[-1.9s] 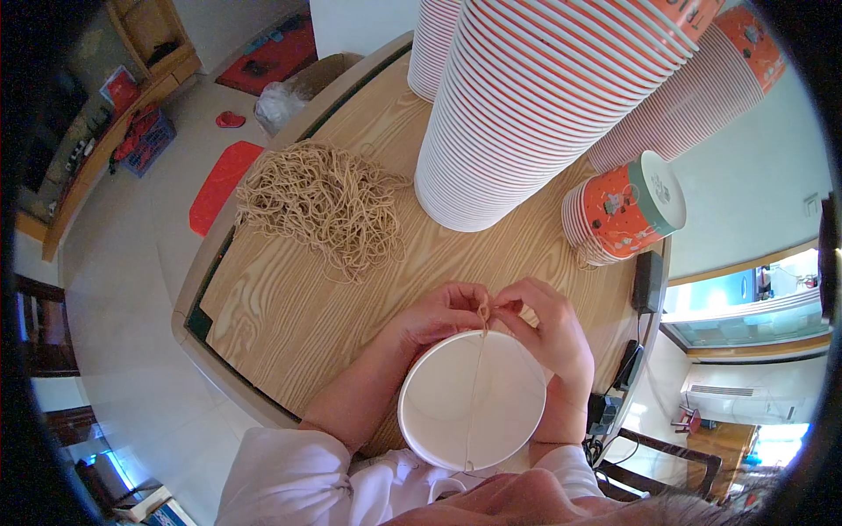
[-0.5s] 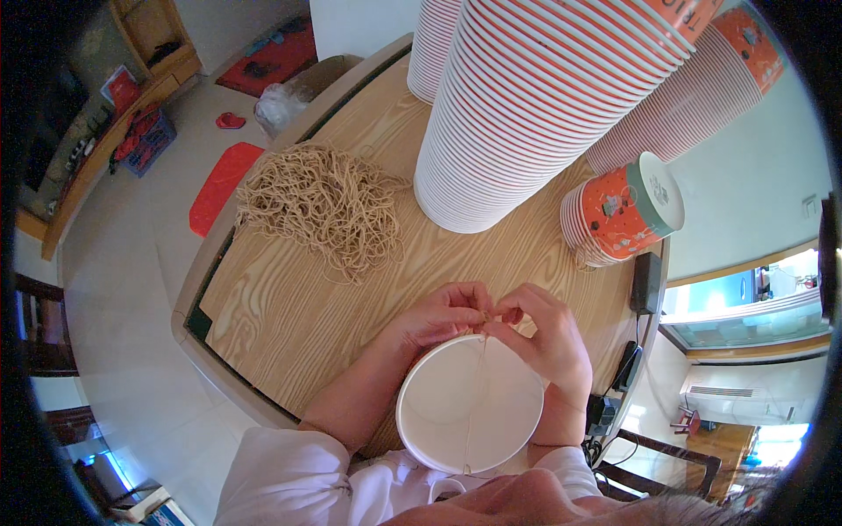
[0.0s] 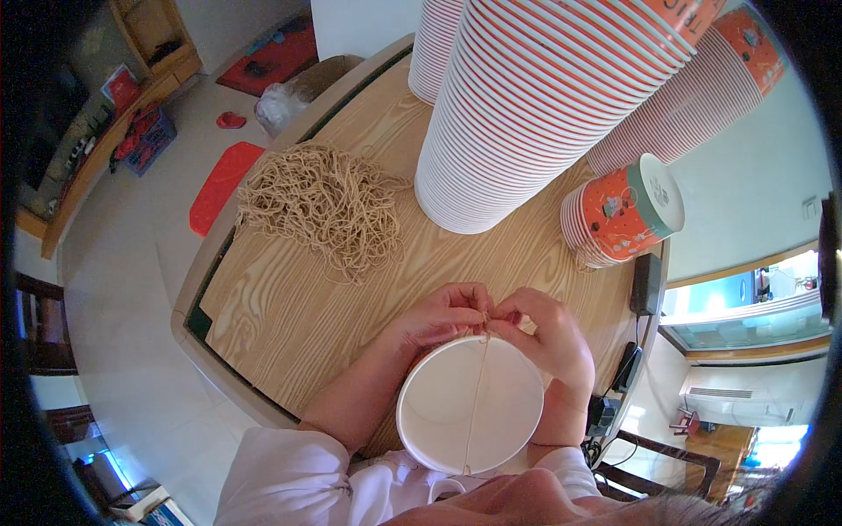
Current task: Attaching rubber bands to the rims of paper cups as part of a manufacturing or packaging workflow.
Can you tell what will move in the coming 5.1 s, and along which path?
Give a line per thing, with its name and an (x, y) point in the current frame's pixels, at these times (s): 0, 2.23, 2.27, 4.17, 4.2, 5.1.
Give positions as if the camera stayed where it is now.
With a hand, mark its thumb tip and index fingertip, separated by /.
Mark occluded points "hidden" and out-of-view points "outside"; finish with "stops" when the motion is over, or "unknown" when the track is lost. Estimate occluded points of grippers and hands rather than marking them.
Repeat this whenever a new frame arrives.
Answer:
left hand: (482, 317)/(480, 312) (481, 324)/(482, 326) (483, 327)/(483, 328) (484, 319)/(487, 323) (485, 319)/(486, 323) (490, 328)/(495, 322)
right hand: (499, 326)/(503, 318) (502, 339)/(499, 326) (504, 335)/(502, 322) (508, 320)/(511, 311) (508, 319)/(511, 311) (514, 319)/(491, 300)

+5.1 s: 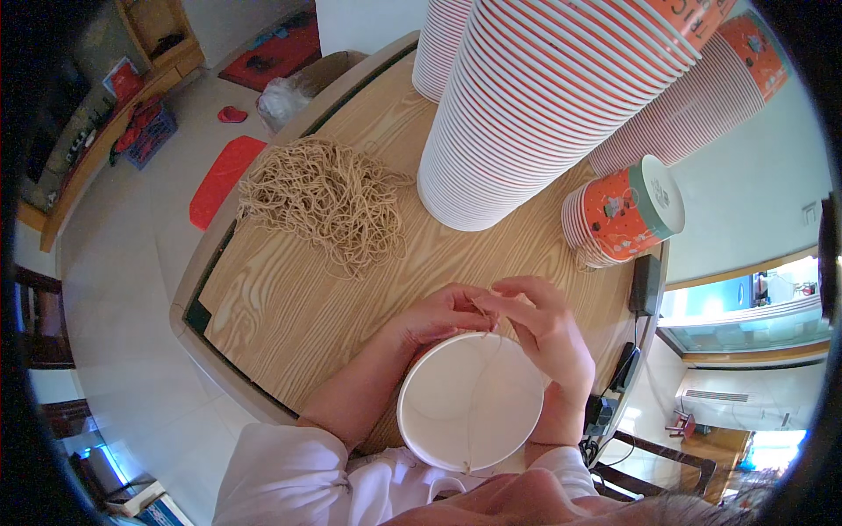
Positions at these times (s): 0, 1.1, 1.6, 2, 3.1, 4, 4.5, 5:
orange Halloween paper cup: (470, 401) (467, 403) (467, 404) (474, 404) (489, 400) (491, 401) (477, 433) (425, 483)
piece of tan twine: (474, 392) (473, 393) (488, 395) (496, 389) (540, 368) (498, 388) (487, 424) (421, 482)
left hand: (490, 325)/(494, 320) (483, 316)/(491, 315) (482, 317)/(487, 319) (486, 333)/(486, 329) (480, 331)/(477, 337) (478, 332)/(481, 334) (461, 389)/(457, 376) (422, 441)/(416, 435)
right hand: (514, 317)/(491, 298) (502, 329)/(498, 321) (506, 321)/(508, 311) (508, 310)/(518, 304) (543, 311)/(551, 307) (520, 334)/(522, 321) (494, 379)/(505, 368) (480, 437)/(480, 430)

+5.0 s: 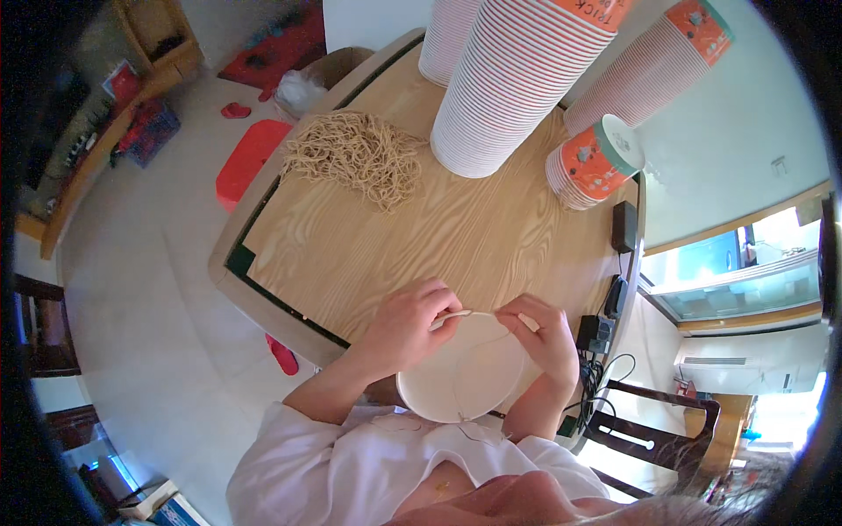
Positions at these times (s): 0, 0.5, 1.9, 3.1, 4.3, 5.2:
orange Halloween paper cup: (462, 367) (447, 391) (433, 352) (608, 161) (604, 154) (608, 154)
orange Halloween paper cup: (595, 11) (595, 11) (595, 11) (595, 11) (595, 11) outside
piece of tan twine: (458, 367) (446, 398) (491, 343) hidden hidden hidden
left hand: (458, 320)/(453, 313) (449, 370)/(454, 362) (398, 314)/(399, 299) (590, 176)/(568, 120) (576, 177)/(580, 128) outside
right hand: (503, 320)/(502, 315) (483, 340)/(482, 334) (499, 332)/(496, 317) (646, 201)/(655, 165) (612, 219)/(613, 185) (605, 40)/(606, 17)

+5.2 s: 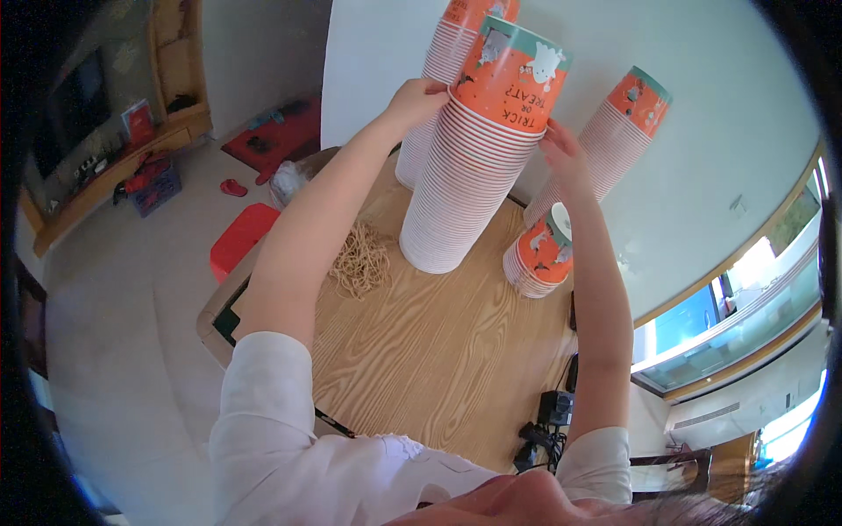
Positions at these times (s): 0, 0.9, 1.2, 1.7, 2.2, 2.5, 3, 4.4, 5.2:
orange Halloween paper cup: (510, 76) (581, 19) (662, 3) (438, 350) (444, 338) stops
piece of tan twine: hidden hidden hidden hidden hidden hidden (357, 230) (469, 290) (487, 283)
left hand: (452, 94)/(450, 92) (516, 14)/outside outside (410, 306)/(404, 300) (362, 250)/(359, 250) (355, 248)/(350, 247) (363, 228)/(355, 231) (464, 293)/(459, 286) (466, 285)/(463, 280)
right hand: (542, 139)/(545, 117) (578, 70)/(608, 50) (691, 52)/(697, 37) (477, 318)/(474, 301) (498, 323)/(500, 305) (520, 329)/(519, 322) (497, 328)/(497, 319) (474, 305)/(481, 290) (501, 293)/(507, 284)

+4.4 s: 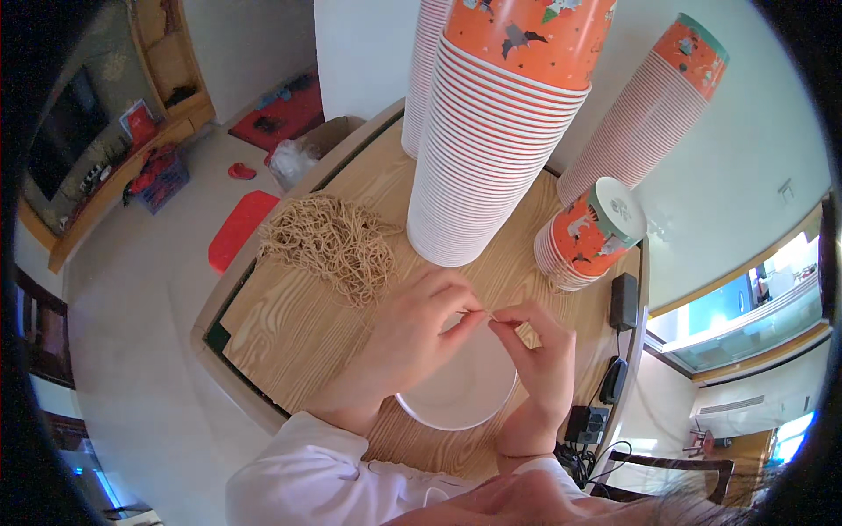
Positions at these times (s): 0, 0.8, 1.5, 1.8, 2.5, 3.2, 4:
piece of tan twine: (485, 313) (511, 301) (498, 305) (499, 305) (498, 300) (495, 297) (470, 289)
left hand: (479, 319)/(471, 309) (481, 306)/(478, 298) (486, 309)/(484, 302) (488, 310)/(487, 301) (488, 306)/(486, 297) (487, 305)/(486, 295) (467, 296)/(462, 288)
right hand: (492, 331)/(502, 312) (529, 312)/(537, 300) (510, 303)/(503, 312) (501, 309)/(494, 317) (499, 310)/(502, 301) (498, 306)/(498, 308) (478, 316)/(478, 302)

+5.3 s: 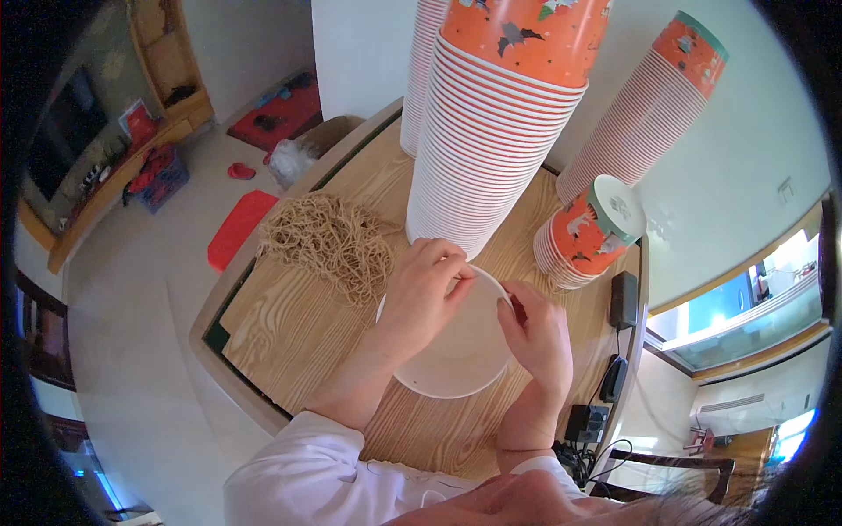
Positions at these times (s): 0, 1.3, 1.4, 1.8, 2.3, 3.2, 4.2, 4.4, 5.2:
orange Halloween paper cup: (449, 335) (471, 356) (474, 360) (463, 357) (458, 375) (471, 378) (470, 378) (472, 378) (472, 371)
piece of tan twine: (472, 274) (507, 305) (509, 306) (489, 293) (475, 307) (462, 322) (478, 305) (481, 318) (487, 312)
left hand: (467, 282)/(463, 274) (494, 326)/(494, 320) (496, 333)/(499, 326) (481, 313)/(483, 301) (463, 317)/(463, 308) (473, 306)/(480, 315) (482, 321)/(484, 328) (483, 321)/(486, 327) (472, 319)/(484, 310)
right hand: (503, 304)/(503, 290) (512, 323)/(515, 305) (511, 327)/(513, 305) (501, 299)/(505, 293) (489, 297)/(491, 294) (480, 291)/(478, 297) (496, 295)/(481, 293) (490, 301)/(478, 304) (483, 293)/(483, 299)

